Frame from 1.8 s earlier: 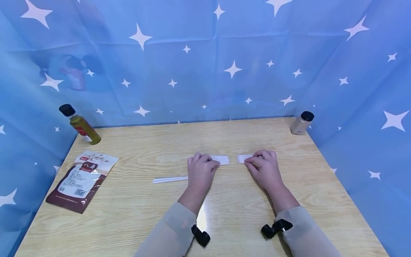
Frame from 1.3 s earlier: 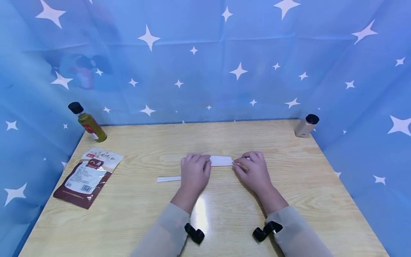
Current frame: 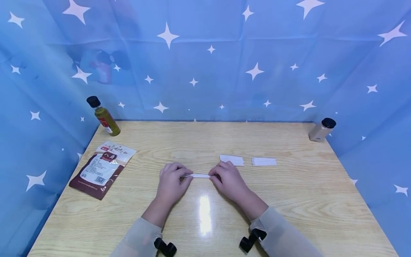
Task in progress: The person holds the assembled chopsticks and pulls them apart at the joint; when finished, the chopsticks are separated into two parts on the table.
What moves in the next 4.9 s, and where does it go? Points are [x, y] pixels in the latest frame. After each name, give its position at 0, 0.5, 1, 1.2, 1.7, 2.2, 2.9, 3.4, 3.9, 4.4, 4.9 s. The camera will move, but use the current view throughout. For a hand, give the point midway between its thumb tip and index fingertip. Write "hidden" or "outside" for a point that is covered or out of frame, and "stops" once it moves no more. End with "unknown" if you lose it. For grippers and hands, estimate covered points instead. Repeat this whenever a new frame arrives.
white chopstick handle half: [193, 175] [194, 178] [195, 179] [195, 178] [195, 177] [199, 175] [214, 175] [230, 176] [242, 176] [250, 174] [251, 176]
white chopstick tip half: [205, 176] [207, 179] [208, 180] [208, 179] [208, 177] [211, 174] [225, 175] [241, 176] [253, 177] [261, 175] [256, 176]
left hand: [197, 176] [197, 177] [197, 177] [197, 177] [198, 176] [201, 173] [214, 173] [225, 174] [235, 174] [242, 173] [245, 175]
right hand: [215, 177] [216, 180] [216, 180] [216, 179] [215, 177] [216, 174] [227, 175] [243, 177] [255, 177] [262, 175] [256, 176]

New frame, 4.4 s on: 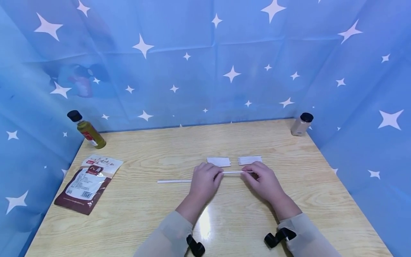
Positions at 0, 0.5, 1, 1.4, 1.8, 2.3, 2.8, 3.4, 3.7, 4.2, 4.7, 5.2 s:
white chopstick handle half: [224, 172] [226, 174] [227, 175] [223, 172] [223, 170] [222, 168] [223, 167] [223, 167] [224, 167] [225, 166] [226, 166] [214, 169]
right hand: [247, 173] [242, 174] [241, 176] [246, 173] [246, 170] [250, 167] [251, 166] [251, 165] [251, 165] [251, 166] [253, 165] [246, 165]

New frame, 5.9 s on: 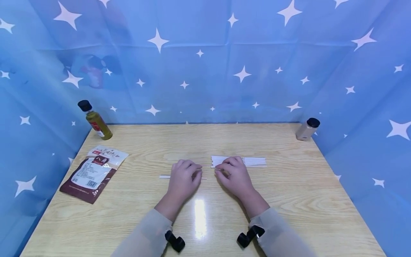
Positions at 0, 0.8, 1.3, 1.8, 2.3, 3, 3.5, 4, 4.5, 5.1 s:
white chopstick handle half: [166, 176] [176, 178] [176, 177] [175, 175] [175, 175] [184, 176] [196, 175] [213, 173] [223, 171] [226, 170]
white chopstick tip half: [204, 178] [188, 179] [187, 179] [188, 177] [187, 176] [198, 177] [210, 174] [228, 171] [239, 169] [238, 169]
left hand: [206, 170] [180, 173] [180, 177] [181, 174] [181, 175] [190, 177] [202, 176] [219, 175] [228, 172] [230, 172]
right hand: [221, 170] [201, 178] [203, 178] [205, 176] [204, 176] [214, 177] [226, 175] [244, 173] [254, 172] [252, 172]

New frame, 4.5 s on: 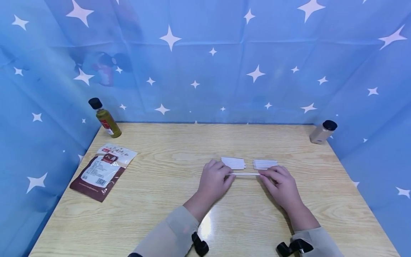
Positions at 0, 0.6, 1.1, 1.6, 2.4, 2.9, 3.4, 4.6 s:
white chopstick tip half: [256, 174] [255, 174] [255, 176] [256, 177] [249, 180] [256, 178] [255, 175] [259, 171]
left hand: [239, 175] [241, 174] [241, 176] [242, 177] [245, 180] [241, 179] [241, 177] [245, 171]
right hand: [265, 176] [264, 176] [265, 177] [265, 178] [254, 182] [258, 180] [260, 176] [266, 171]

